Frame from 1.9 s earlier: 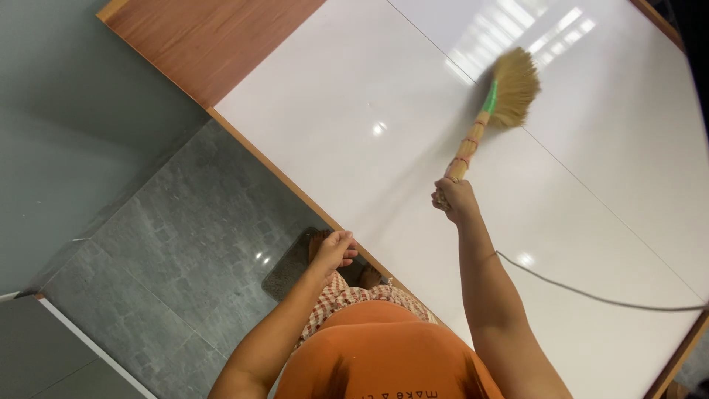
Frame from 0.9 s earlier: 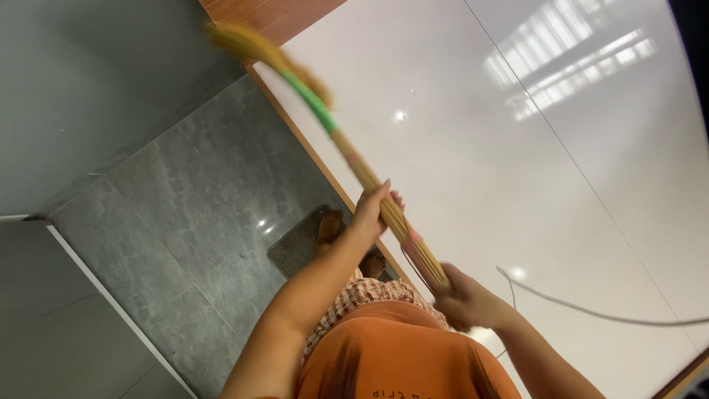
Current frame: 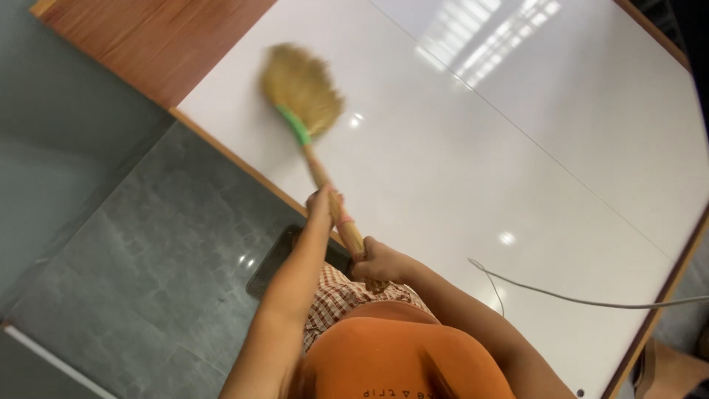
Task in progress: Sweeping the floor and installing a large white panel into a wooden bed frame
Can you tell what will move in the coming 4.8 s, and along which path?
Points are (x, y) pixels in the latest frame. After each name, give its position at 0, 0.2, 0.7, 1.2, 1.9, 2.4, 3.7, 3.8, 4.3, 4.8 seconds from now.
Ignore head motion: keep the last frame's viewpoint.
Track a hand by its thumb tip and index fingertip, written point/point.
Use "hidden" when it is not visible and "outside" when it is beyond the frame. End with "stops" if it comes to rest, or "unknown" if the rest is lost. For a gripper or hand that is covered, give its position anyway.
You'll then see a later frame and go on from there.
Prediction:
straw broom with green binding: (314, 161) (296, 176) (520, 135) (369, 78) (510, 102) (357, 110) (367, 288) (318, 269) (384, 321) (126, 239)
left hand: (334, 186)/(335, 190) (344, 196)/(317, 210) (370, 194)/(366, 194) (292, 179)/(292, 184) (273, 179)/(272, 184) (325, 165)/(314, 174) (367, 339)/(353, 321) (339, 313)/(317, 297) (371, 372)/(370, 347) (182, 286)/(171, 277)
right hand: (346, 287)/(358, 267) (415, 278)/(401, 262) (457, 201)/(462, 207) (347, 179)/(353, 177) (446, 142)/(451, 145) (331, 224)/(336, 216) outside outside/(345, 392) outside outside/(174, 368)

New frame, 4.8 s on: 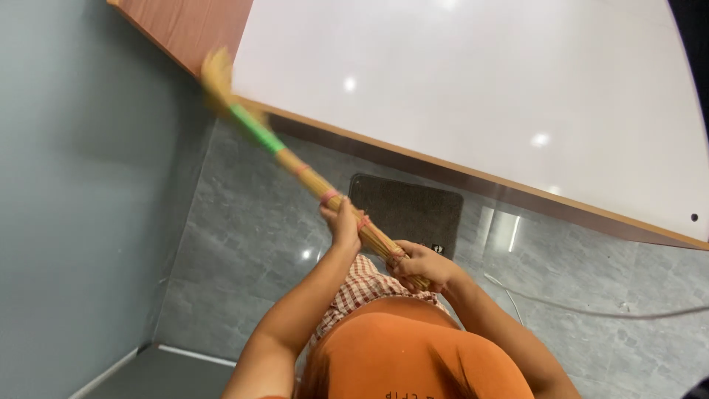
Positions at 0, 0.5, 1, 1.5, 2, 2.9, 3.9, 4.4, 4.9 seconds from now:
straw broom with green binding: (291, 163) (412, 119) (482, 62) outside outside outside outside outside (301, 22)
left hand: (344, 197)/(324, 201) (436, 192)/(426, 176) (458, 106)/(438, 114) outside outside outside outside outside (323, 49)/(323, 54)
right hand: (394, 272)/(383, 248) (411, 280)/(416, 265) (443, 164)/(447, 161) (479, 32)/(469, 24) outside outside outside outside (430, 33)/(410, 39)

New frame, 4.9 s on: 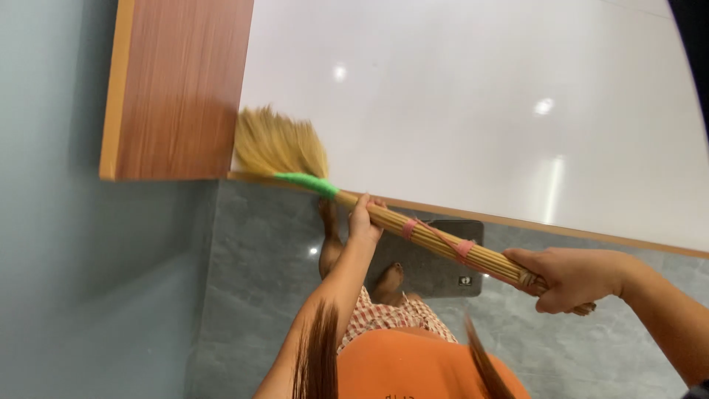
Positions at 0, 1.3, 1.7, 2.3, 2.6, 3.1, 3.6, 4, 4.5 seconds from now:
straw broom with green binding: (354, 202) (357, 241) (431, 283) (353, 305) (339, 344) (333, 289) (412, 237) (385, 214) (397, 237)
left hand: (369, 194)/(371, 202) (358, 255)/(369, 261) (479, 284)/(480, 278) (383, 287)/(384, 283) (375, 316)/(369, 311) (368, 264)/(362, 267) (459, 233)/(451, 231) (402, 217)/(394, 208) (423, 227)/(419, 234)
right hand: (543, 303)/(505, 274) (492, 321)/(484, 302) outside/(658, 353) outside/(527, 384) outside/(532, 392) (487, 388)/(482, 354) outside/(602, 353) (477, 348)/(486, 319) (542, 359)/(563, 355)

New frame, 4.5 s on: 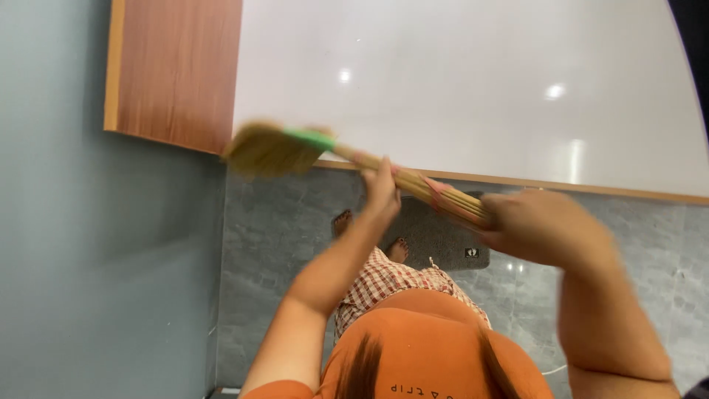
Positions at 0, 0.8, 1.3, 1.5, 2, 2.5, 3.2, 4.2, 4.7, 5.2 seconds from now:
straw broom with green binding: (353, 156) (433, 174) (544, 204) (432, 147) (480, 183) (638, 224) (670, 244) (542, 333) (589, 350) (572, 353)
left hand: (387, 158)/(384, 165) (486, 226)/(465, 219) (443, 197)/(438, 194) (453, 207)/(433, 185) (519, 259)/(504, 232) (591, 305)/(571, 283) outside outside outside outside
right hand: (480, 235)/(501, 231) (474, 288)/(469, 279) (479, 286)/(494, 282) (457, 304)/(471, 276) (576, 337)/(562, 322) (661, 348)/(670, 337) outside outside outside outside

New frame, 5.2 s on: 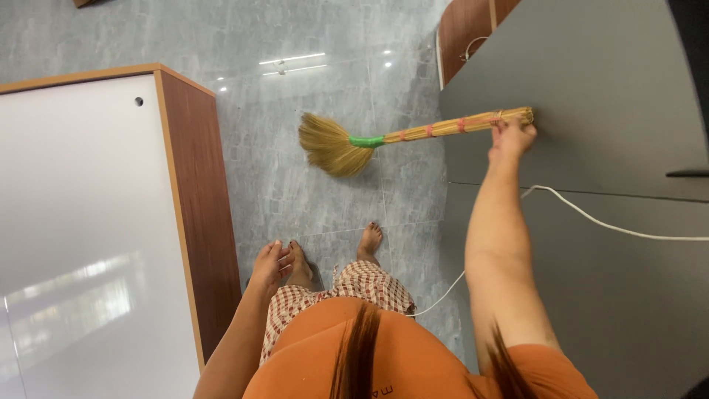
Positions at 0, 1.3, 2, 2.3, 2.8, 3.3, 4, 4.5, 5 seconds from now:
straw broom with green binding: (394, 137) (230, 153) stops
large glossy white panel with finger hole: (94, 299) (94, 299) (94, 299) (94, 299) (94, 299) (94, 299) (89, 263) (62, 259) (55, 289)
left hand: (278, 241)/(280, 242) (113, 253)/(125, 253) (88, 184)/(105, 189) (107, 185)/(120, 186) (137, 218)/(151, 223) (156, 241)/(168, 241) (155, 221)/(180, 208) (115, 240)/(126, 230) (80, 244)/(120, 231)
right hand: (518, 112)/(522, 116) (130, 155)/(135, 150) (101, 98)/(110, 96) (117, 105)/(126, 102) (128, 115)/(140, 114) (124, 114)/(132, 110) (123, 110)/(115, 101) (87, 100)/(79, 89) (77, 97)/(70, 85)

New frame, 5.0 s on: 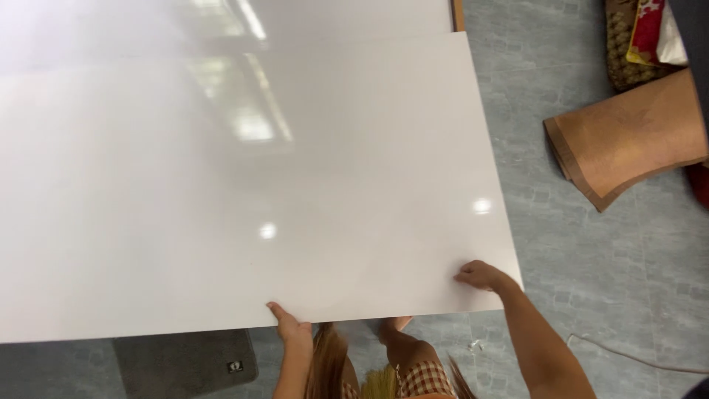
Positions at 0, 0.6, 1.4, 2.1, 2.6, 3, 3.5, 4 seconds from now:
large glossy white panel with finger hole: (211, 194) (207, 203) (167, 167) (164, 148) (133, 135) (148, 152) (157, 185) (167, 241)
left hand: (265, 302)/(285, 310) (246, 340)/(269, 336) outside/(194, 395) outside outside outside outside outside
right hand: (456, 278)/(471, 281) (452, 320)/(459, 301) outside/(238, 364) (304, 344)/(268, 289) (23, 295)/(2, 262) (82, 305)/(61, 278) (79, 389)/(44, 356) outside

